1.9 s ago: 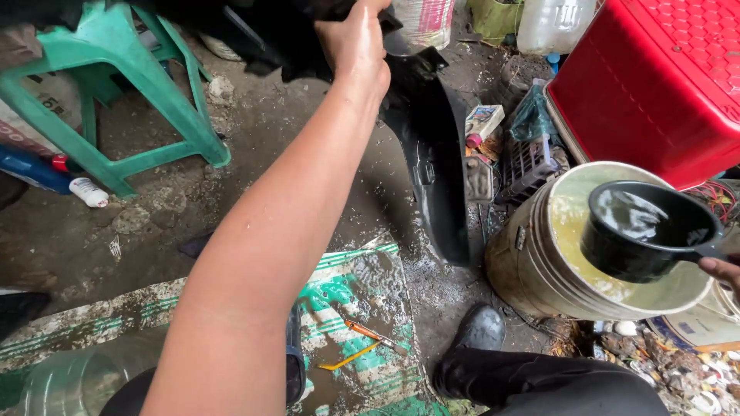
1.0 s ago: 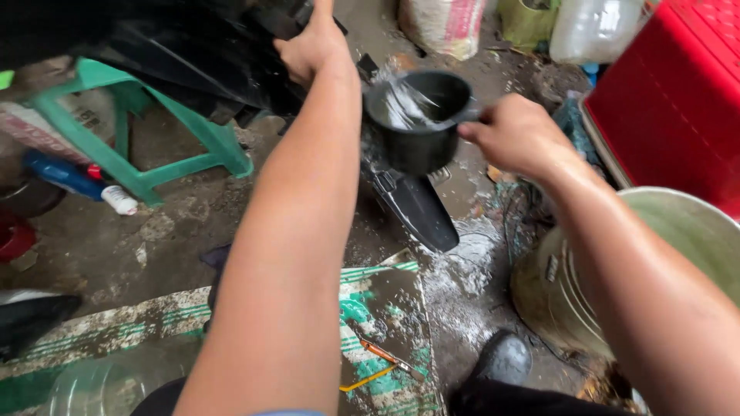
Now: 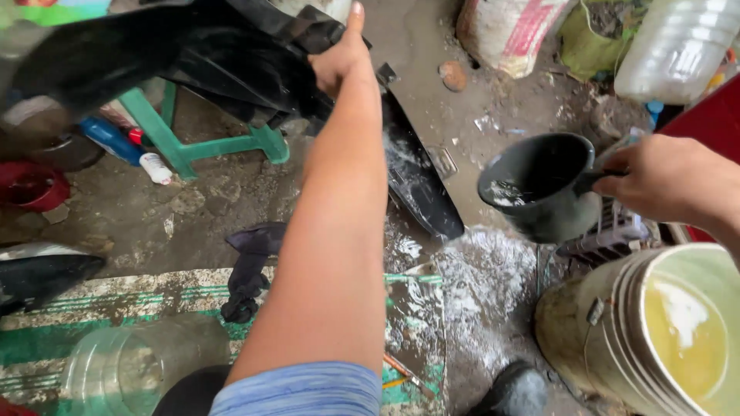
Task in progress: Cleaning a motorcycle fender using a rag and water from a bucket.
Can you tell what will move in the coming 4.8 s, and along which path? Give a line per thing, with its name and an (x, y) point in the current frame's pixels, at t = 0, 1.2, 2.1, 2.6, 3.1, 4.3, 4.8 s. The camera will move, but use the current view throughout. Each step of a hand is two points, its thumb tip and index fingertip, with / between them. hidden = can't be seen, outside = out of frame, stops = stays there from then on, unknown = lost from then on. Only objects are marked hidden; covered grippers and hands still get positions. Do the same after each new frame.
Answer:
black plastic motorcycle fender: (260, 67) (286, 65) (306, 58) (316, 54) (393, 143) (516, 165) (486, 138)
black plastic water dipper: (543, 185) (585, 250) (693, 346) (730, 346) stops
left hand: (355, 10)/(315, 57) (370, 26)/(347, 34) unknown
right hand: (591, 186)/(595, 186) (587, 215)/(602, 232) (737, 371)/outside (657, 300)/(668, 290) (506, 213)/(509, 192) (549, 209)/(554, 171) (599, 203)/(635, 181)

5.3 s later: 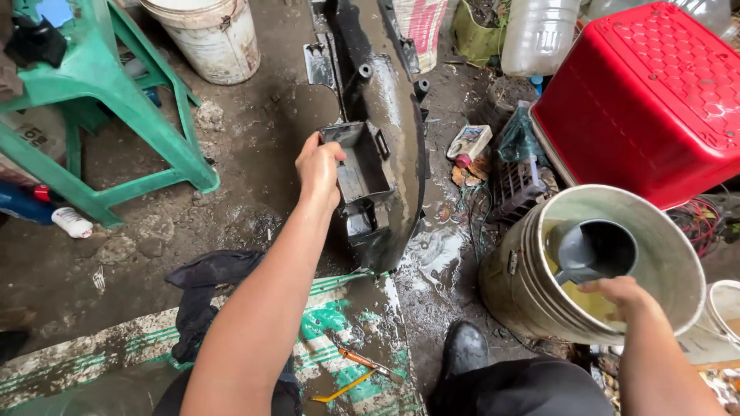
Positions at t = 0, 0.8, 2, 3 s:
black plastic motorcycle fender: (372, 104) (358, 95) (337, 109) (339, 122)
black plastic water dipper: (595, 252) (587, 236) (425, 164) (409, 123)
left hand: (341, 158)/(321, 135) (344, 150)/(317, 135) (362, 153)/(340, 155) (361, 175)/(348, 169)
right hand: (579, 286)/(611, 285) (605, 278)/(611, 285) (518, 197)/(510, 209) (436, 131)/(457, 132)

